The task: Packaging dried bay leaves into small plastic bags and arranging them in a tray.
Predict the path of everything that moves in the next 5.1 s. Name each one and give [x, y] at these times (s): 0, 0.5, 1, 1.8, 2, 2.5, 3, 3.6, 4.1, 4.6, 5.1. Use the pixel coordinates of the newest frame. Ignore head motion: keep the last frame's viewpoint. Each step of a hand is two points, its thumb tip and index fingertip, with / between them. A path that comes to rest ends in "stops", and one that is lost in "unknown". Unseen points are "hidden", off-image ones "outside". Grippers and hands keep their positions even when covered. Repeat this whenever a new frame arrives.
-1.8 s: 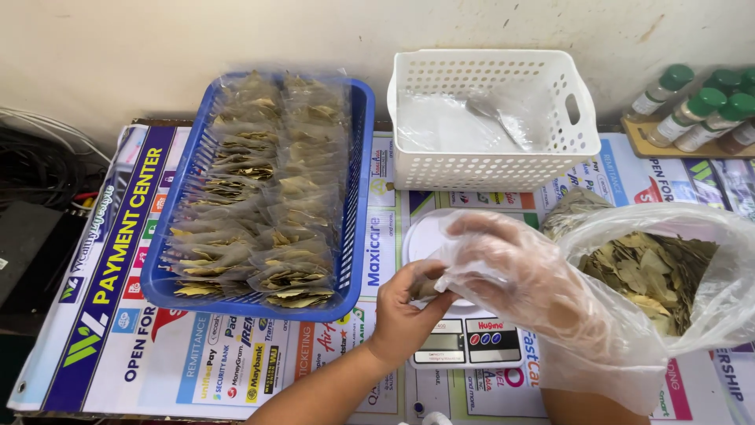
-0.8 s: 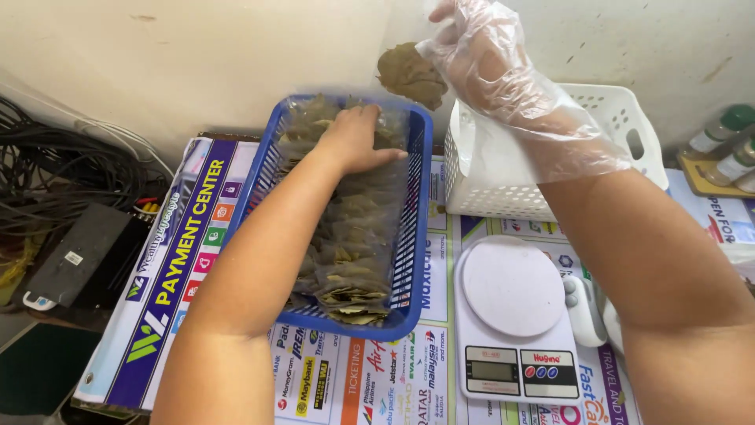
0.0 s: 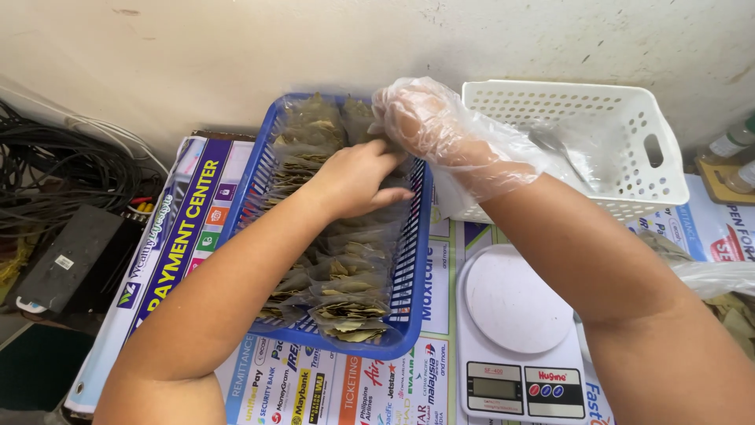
small clear plastic bag: hidden hidden hidden hidden hidden [501, 154] [607, 215] [636, 300] [648, 362] [597, 324] [589, 325]
left hand: [410, 189]/[400, 159] [358, 120]/[368, 95] [356, 119]/[382, 112] [519, 182]/[517, 144] [513, 164]/[499, 118] [532, 121]/[533, 67] [618, 225]/[734, 145] [657, 282]/[642, 251] [670, 354]/[642, 342] [581, 326]/[563, 284] [563, 316]/[548, 273]
right hand: [387, 122]/[379, 119] [391, 111]/[394, 118] [424, 108]/[433, 114] [705, 357]/[707, 323] [702, 364]/[702, 329] [678, 308]/[690, 281] [613, 216]/[627, 189] [700, 281]/[694, 298] [661, 359]/[645, 331] [643, 325]/[661, 340] [686, 336]/[653, 309]

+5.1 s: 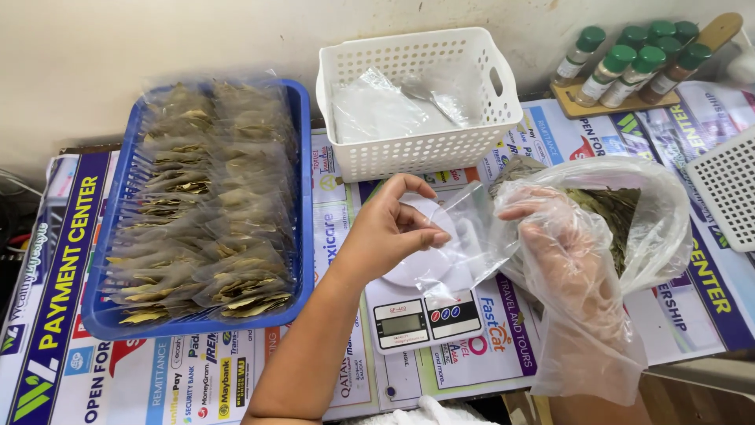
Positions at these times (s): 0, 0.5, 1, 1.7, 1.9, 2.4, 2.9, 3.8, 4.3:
small clear plastic bag: [466, 240] [481, 237] [470, 205] [509, 234] [504, 233] [501, 237] [512, 233] [527, 235] [522, 226]
handful of dried bay leaves: hidden hidden hidden hidden hidden [598, 200] [598, 209] [614, 168] [611, 159]
left hand: [447, 238]/[430, 203] [460, 209]/[443, 194] [449, 204]/[435, 191] [490, 231]/[466, 205] [485, 230]/[461, 203] [482, 234]/[458, 207] [492, 232]/[466, 199] [504, 236]/[476, 201] [499, 233]/[473, 203]
right hand: [530, 225]/[512, 210] [508, 205]/[535, 232] [551, 205]/[569, 214] [602, 168]/[605, 172] [579, 211]/[589, 184] [589, 199]/[599, 183] [621, 215]/[629, 206] [630, 168]/[646, 160] [625, 164]/[643, 153]

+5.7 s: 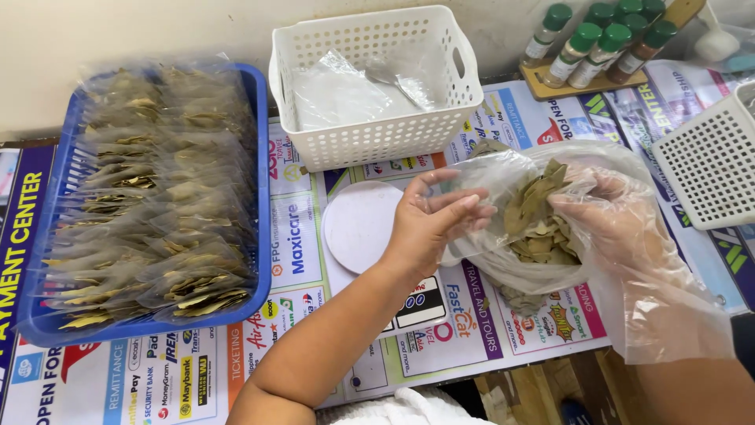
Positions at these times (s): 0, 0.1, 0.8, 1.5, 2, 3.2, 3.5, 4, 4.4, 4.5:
small clear plastic bag: [495, 203] [500, 208] [505, 211] [505, 203] [510, 204] [500, 199] [492, 200] [476, 201] [472, 189] [470, 184]
handful of dried bay leaves: [537, 198] [532, 200] [555, 187] [575, 173] [579, 158] [504, 187] [492, 194] hidden hidden hidden
left hand: [472, 201]/[454, 179] [493, 208]/[481, 183] [498, 210]/[473, 180] [492, 189]/[475, 183] [493, 193]/[476, 180] [498, 198]/[479, 177] [487, 200]/[466, 176] [481, 195]/[456, 172] [487, 186]/[463, 168] [473, 193]/[452, 171]
right hand: [551, 201]/[556, 177] [551, 200]/[551, 181] [569, 190]/[566, 166] [582, 183]/[603, 164] [591, 168]/[613, 164] [524, 195]/[527, 182] [517, 190]/[520, 178] [515, 205]/[547, 159] [501, 189]/[509, 163] [506, 178]/[512, 156]

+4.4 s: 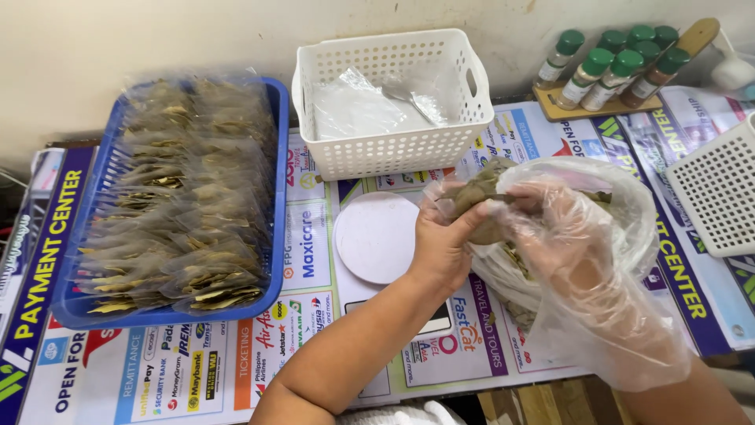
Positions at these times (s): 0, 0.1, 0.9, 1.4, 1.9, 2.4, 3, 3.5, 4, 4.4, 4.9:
small clear plastic bag: [478, 204] [476, 199] [484, 208] [448, 200] [450, 198] [451, 201] [472, 211] [495, 235] [487, 238] [483, 239] [500, 229]
handful of dried bay leaves: hidden hidden hidden hidden hidden hidden [568, 216] [615, 194] [562, 206] [559, 205] [541, 207]
left hand: [492, 202]/[471, 184] [479, 208]/[460, 186] [449, 207]/[458, 181] [438, 211]/[426, 190] [432, 207]/[423, 192] [433, 207]/[425, 192] [447, 217]/[444, 201] [458, 225]/[465, 218] [441, 209]/[463, 218] [440, 207]/[463, 217] [453, 204]/[482, 205]
right hand: [507, 205]/[515, 180] [511, 195]/[518, 174] [500, 201]/[505, 188] [552, 182]/[543, 181] [533, 207]/[550, 199] [530, 228]/[541, 212] [575, 217]/[574, 208] [632, 193]/[631, 171] [570, 194]/[568, 184] [578, 190]/[570, 181] [556, 198]/[556, 179]

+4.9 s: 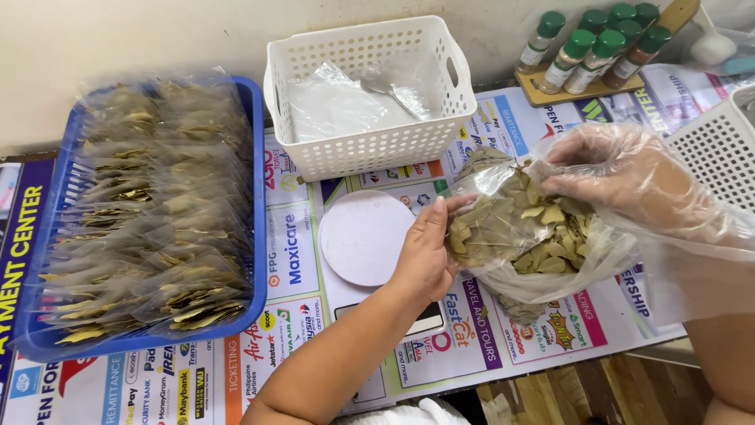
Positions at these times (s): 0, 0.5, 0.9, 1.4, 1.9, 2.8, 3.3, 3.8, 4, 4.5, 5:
small clear plastic bag: [490, 224] [516, 220] [531, 207] [523, 206] [511, 200] [493, 197] [480, 196] [467, 206] [456, 208] [453, 210] [482, 214]
handful of dried bay leaves: [531, 201] [550, 197] [553, 183] hidden hidden hidden hidden hidden hidden hidden hidden
left hand: [440, 200]/[471, 200] [493, 219]/[484, 195] [502, 205]/[500, 184] [501, 210]/[490, 178] [503, 210]/[484, 171] [484, 213]/[474, 183] [479, 221]/[474, 183] [472, 222]/[475, 199] [458, 222]/[459, 196] [451, 222]/[447, 196] [470, 226]/[467, 204]
right hand: [545, 191]/[544, 170] [576, 193]/[589, 165] [579, 186]/[592, 158] [551, 196]/[552, 168] [541, 184]/[540, 187] [557, 170]/[547, 175] [543, 188]/[527, 177] [516, 204]/[518, 195] [554, 190]/[551, 201] [542, 211]/[538, 194] [565, 172]/[585, 157]

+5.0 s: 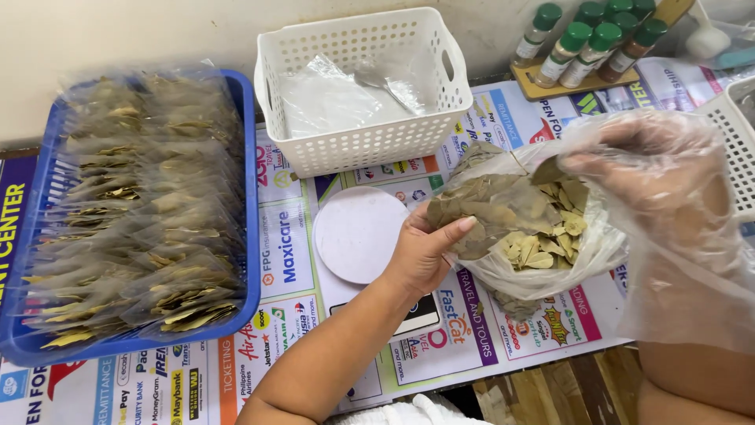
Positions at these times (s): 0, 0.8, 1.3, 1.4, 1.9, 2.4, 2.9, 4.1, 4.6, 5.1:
small clear plastic bag: [481, 213] [466, 217] [453, 207] [446, 205] [457, 211] [467, 219] [472, 217] [449, 208] [382, 226] [358, 244]
handful of dried bay leaves: hidden hidden hidden hidden [543, 187] [573, 173] [517, 186] hidden hidden hidden
left hand: [469, 225]/[465, 202] [460, 218]/[459, 191] [455, 211]/[446, 182] [449, 208]/[438, 176] [456, 212]/[449, 191] [464, 223]/[457, 200] [467, 221]/[456, 200] [431, 224]/[445, 186] [356, 244]/[350, 209] [321, 232]/[325, 235]
right hand: [566, 170]/[586, 156] [525, 175]/[509, 173] [526, 198]/[531, 192] [445, 213]/[467, 193] [546, 193]/[541, 174] [587, 165]/[585, 161] [529, 180]/[531, 171] [522, 215]/[514, 190] [407, 188]/[395, 178] [366, 202]/[375, 206]

